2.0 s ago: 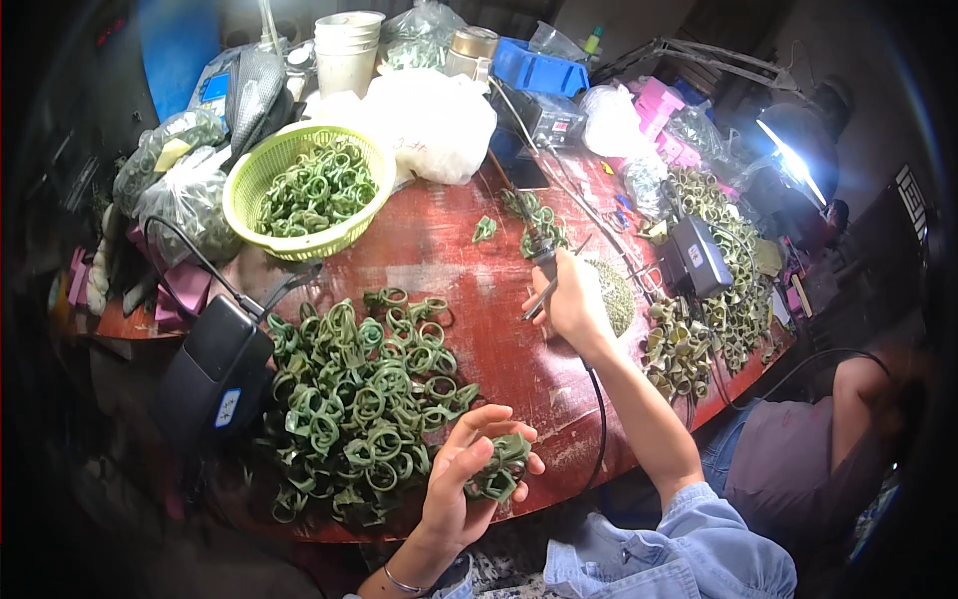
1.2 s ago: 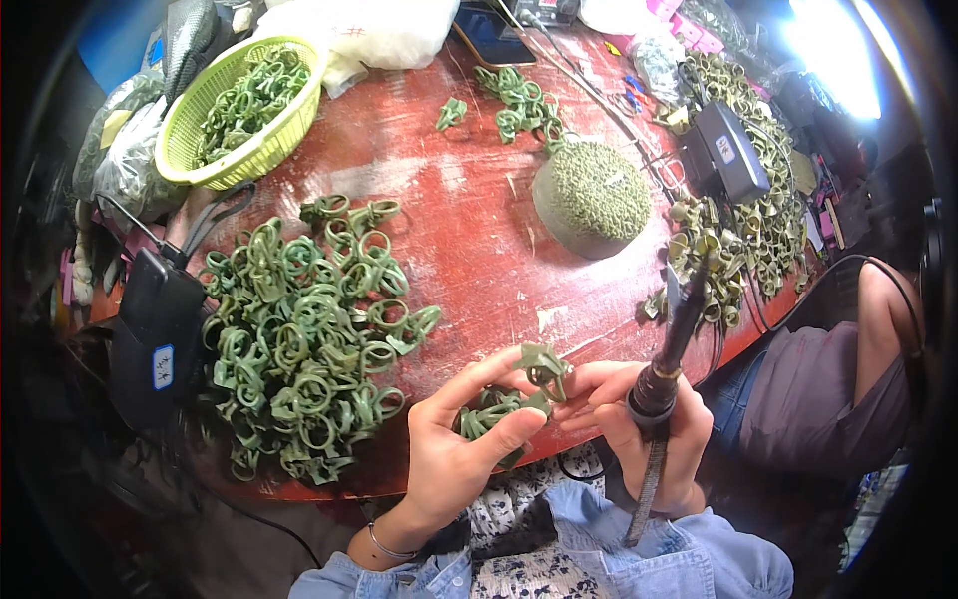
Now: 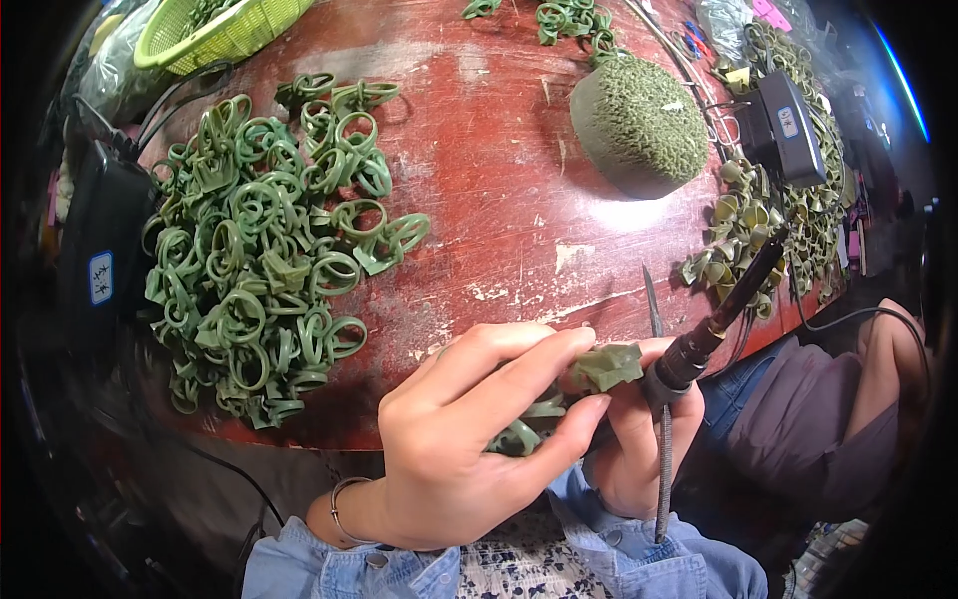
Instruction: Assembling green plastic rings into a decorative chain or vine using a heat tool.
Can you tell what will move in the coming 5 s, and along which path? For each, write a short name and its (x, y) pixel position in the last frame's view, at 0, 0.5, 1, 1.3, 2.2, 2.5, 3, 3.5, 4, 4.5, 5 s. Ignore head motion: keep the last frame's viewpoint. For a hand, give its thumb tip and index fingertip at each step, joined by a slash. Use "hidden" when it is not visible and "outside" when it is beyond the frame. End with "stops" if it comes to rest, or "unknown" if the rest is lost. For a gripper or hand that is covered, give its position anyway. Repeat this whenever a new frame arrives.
black soldering iron: (677, 368) (699, 357) (706, 400) (710, 404) (665, 376) (650, 376) (731, 255) outside outside outside outside
thin metal scraping blade: (662, 407) (682, 401) (689, 408) (688, 409) (640, 395) (630, 399) (723, 314) (539, 8) (514, 19) (495, 32) (475, 45)
handful of green plastic rings: (524, 425) (524, 413) (523, 414) (501, 416) (506, 430) (491, 415) (159, 266) (169, 206) hidden hidden hidden
green plastic ring cluster: (605, 367) (593, 365) (609, 375) (604, 388) (585, 399) (574, 392) (198, 193) hidden hidden hidden hidden
green plastic ring cluster: (481, 7) (481, 7) (481, 7) (481, 7) (481, 7) (481, 7) (481, 7) (481, 7) (457, 14) (432, 4) (448, 82)
left hand: (570, 401)/(575, 332) (551, 391)/(566, 328) (552, 399)/(574, 336) (563, 417)/(562, 344) (574, 435)/(574, 360) (560, 412)/(560, 359) (232, 229)/(186, 204) (249, 223)/(219, 199) (257, 240)/(218, 215) (221, 266)/(199, 246) (285, 341)/(252, 322)
right hand: (602, 390)/(614, 360) (633, 372)/(638, 338) (614, 419)/(636, 360) (625, 432)/(637, 366) (619, 387)/(568, 348) (590, 385)/(559, 328) (682, 238)/(621, 228) outside/(486, 1) outside/(466, 12) outside/(446, 4) (425, 8)/(438, 8)

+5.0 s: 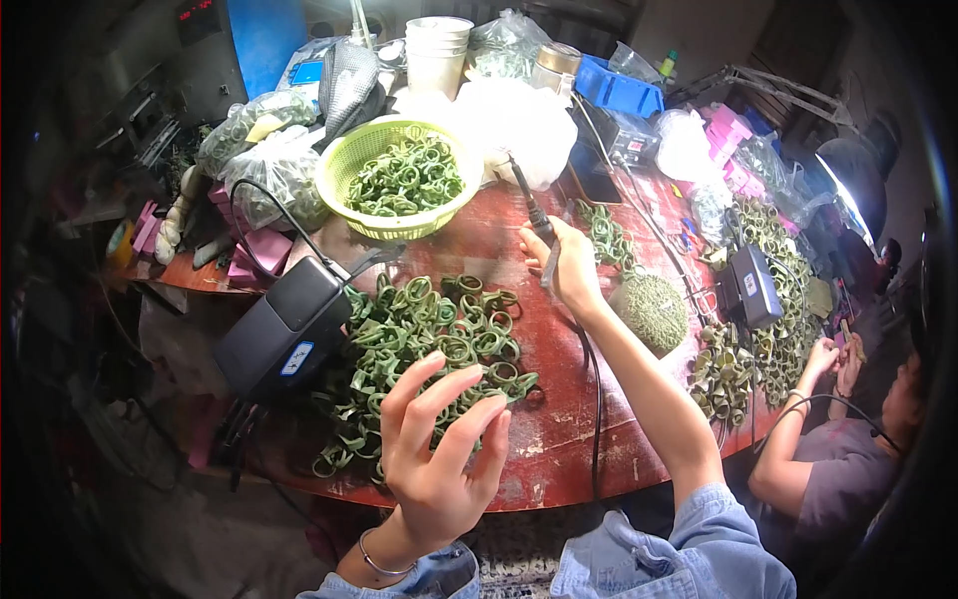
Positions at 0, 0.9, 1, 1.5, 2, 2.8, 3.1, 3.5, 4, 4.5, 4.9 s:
black soldering iron: (540, 225) (656, 469) (655, 470) (663, 462) (676, 453) (645, 487) (637, 488) (635, 488) (634, 488) (635, 487) (645, 488)
thin metal scraping blade: (551, 262) (656, 458) (655, 458) (653, 461) (664, 465) (664, 494) stops
green plastic ring cluster: (546, 295) (581, 452) (584, 460) (606, 465) (609, 460) (579, 446) stops
left hand: (494, 416)/(495, 402) (595, 474)/(594, 419) (603, 475)/(591, 424) (597, 484)/(583, 427) (599, 476)/(591, 431) (571, 463)/(563, 433) stops
right hand: (524, 233)/(528, 230) (604, 468)/(611, 452) (605, 468)/(610, 455) (628, 467)/(622, 456) (646, 461)/(637, 449) (615, 498)/(638, 481) (607, 501)/(635, 480) (604, 500)/(634, 479) (604, 500)/(634, 478) (605, 498)/(634, 479) (619, 497)/(638, 482)

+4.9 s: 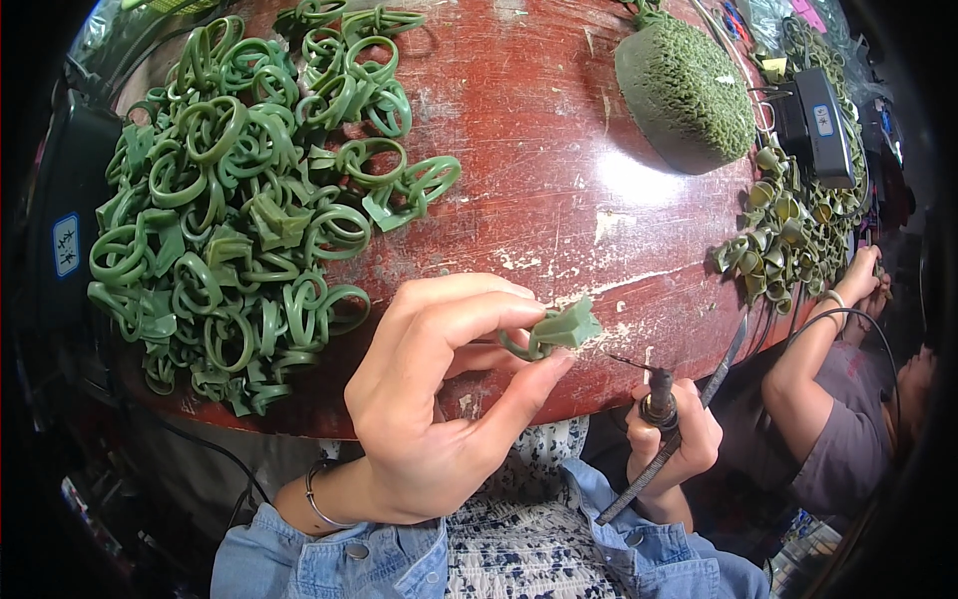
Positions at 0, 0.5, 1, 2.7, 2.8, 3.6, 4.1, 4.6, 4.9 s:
black soldering iron: (659, 409) (657, 406) (670, 395) (641, 409) (639, 409) (632, 404) stops
green plastic ring cluster: (557, 328) (545, 317) (538, 346) (530, 351) (530, 351) (527, 339) stops
left hand: (534, 361)/(520, 304) (522, 358)/(507, 288) (534, 383)/(484, 273) (540, 375)/(519, 349) (539, 374)/(520, 349) (518, 366)/(505, 340) stops
right hand: (616, 421)/(647, 387) (622, 423)/(631, 392) (603, 410)/(628, 355) (617, 423)/(645, 396) (603, 434)/(634, 403) (591, 429)/(635, 392) stops

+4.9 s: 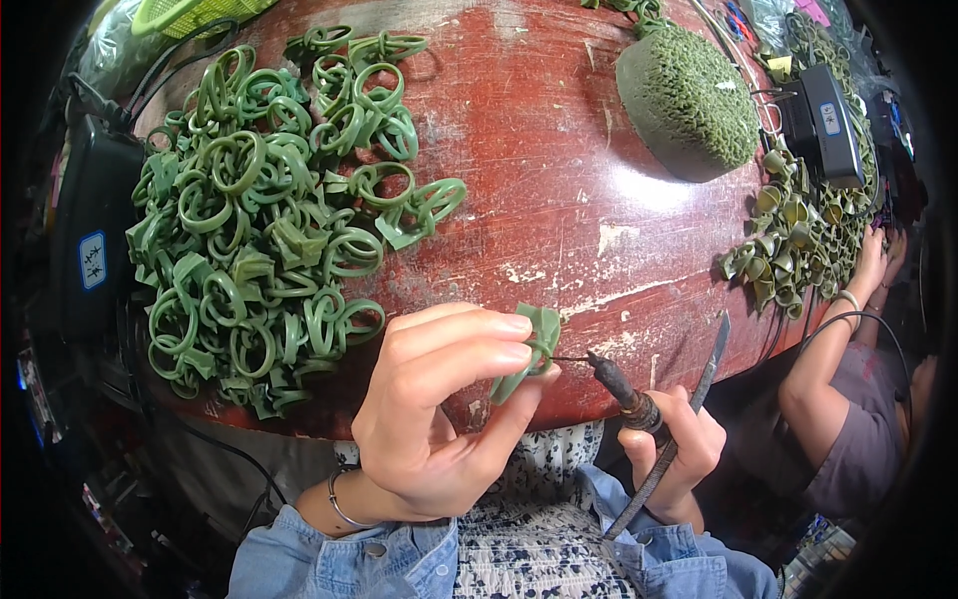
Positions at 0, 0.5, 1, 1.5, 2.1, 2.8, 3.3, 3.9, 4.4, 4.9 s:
left hand: (524, 376)/(506, 348) (519, 372)/(501, 344) (515, 375)/(498, 348) (516, 375)/(497, 344) (517, 372)/(493, 337) (539, 370)/(518, 310) (541, 378)/(511, 314) stops
right hand: (598, 434)/(641, 399) (603, 434)/(642, 400) (598, 437)/(636, 405) (600, 438)/(637, 404) (608, 439)/(639, 406) (610, 440)/(624, 402) (580, 441)/(622, 402) stops

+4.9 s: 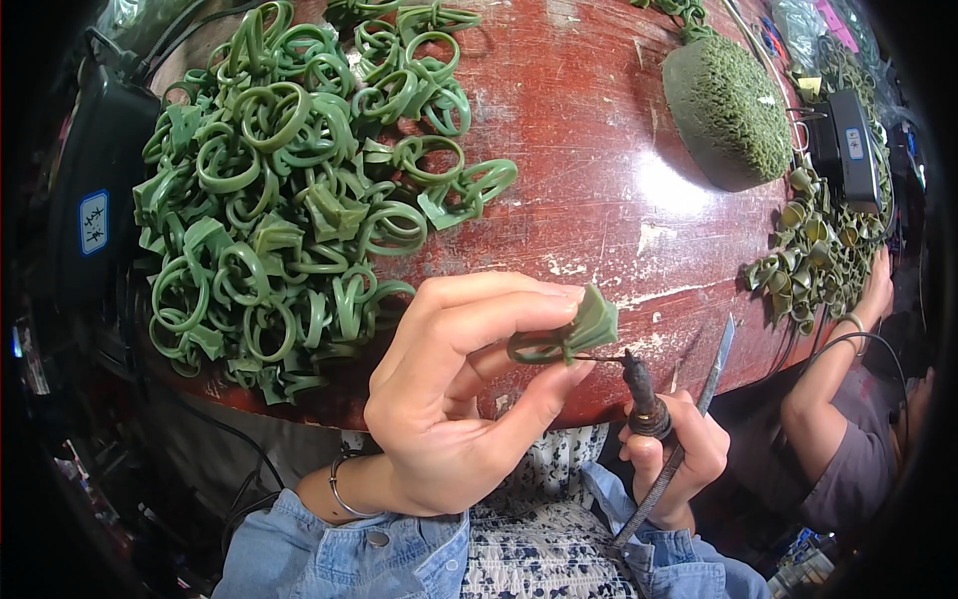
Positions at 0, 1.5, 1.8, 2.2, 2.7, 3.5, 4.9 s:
black soldering iron: (648, 418) (651, 416) (651, 417) (682, 406) (706, 417) (663, 426) (663, 422)
green plastic ring cluster: (572, 329) (575, 331) (570, 329) (581, 348) (607, 403) (588, 353) hidden
left hand: (573, 376)/(553, 302) (576, 372)/(558, 305) (572, 375)/(552, 300) (585, 391)/(566, 322) (596, 437)/(600, 360) (570, 380)/(580, 340) unknown
right hand: (604, 440)/(641, 406) (629, 436)/(644, 403) (628, 439)/(642, 404) (644, 430)/(646, 396) (612, 411)/(633, 360) (618, 444)/(649, 412) (635, 432)/(652, 418)

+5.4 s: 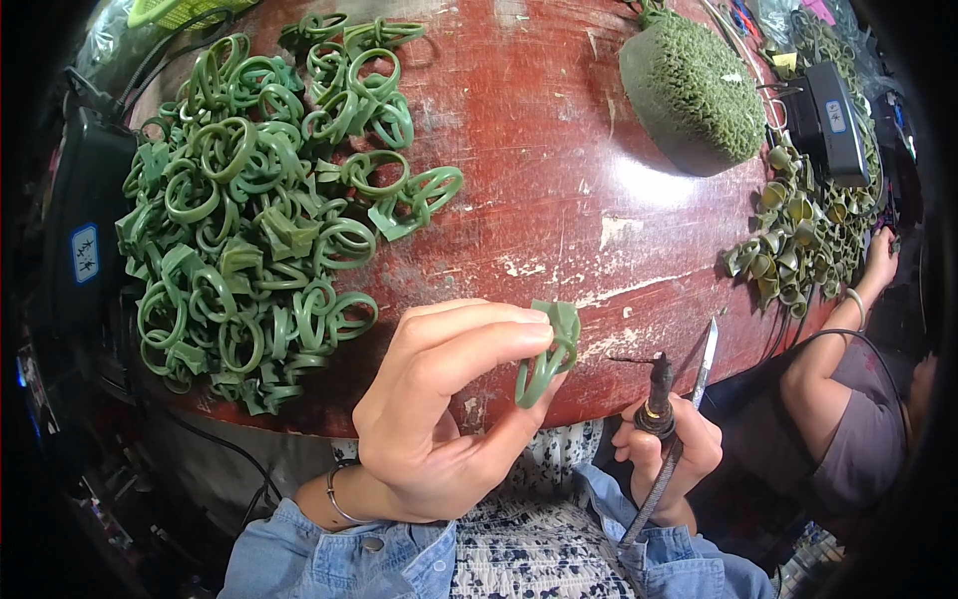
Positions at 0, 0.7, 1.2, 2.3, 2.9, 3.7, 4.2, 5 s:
black soldering iron: (656, 418) (658, 406) (762, 145) (802, 285) (736, 396) (741, 346) (748, 359) (738, 366)
thin metal scraping blade: (683, 434) (682, 429) (769, 254) (786, 370) (720, 423) (717, 402) (719, 410) (718, 398)
green plastic ring cluster: (549, 350) (546, 362) (527, 335) (436, 310) stops
green plastic ring cluster: hidden hidden hidden (638, 335) (597, 378) (605, 365) (618, 370) (615, 373)
left hand: (533, 377)/(521, 330) (544, 373)/(528, 327) (541, 368)/(520, 298) (410, 295)/(367, 189) (619, 421)/(600, 307) (583, 404)/(578, 307) (609, 423)/(573, 299) (604, 408)/(578, 284)
right hand: (609, 437)/(635, 409) (619, 425)/(638, 398) (721, 160)/(704, 162) (802, 355)/(691, 325) (705, 455)/(649, 387) (741, 388)/(671, 354) (743, 412)/(664, 372) (652, 383)/(657, 310)

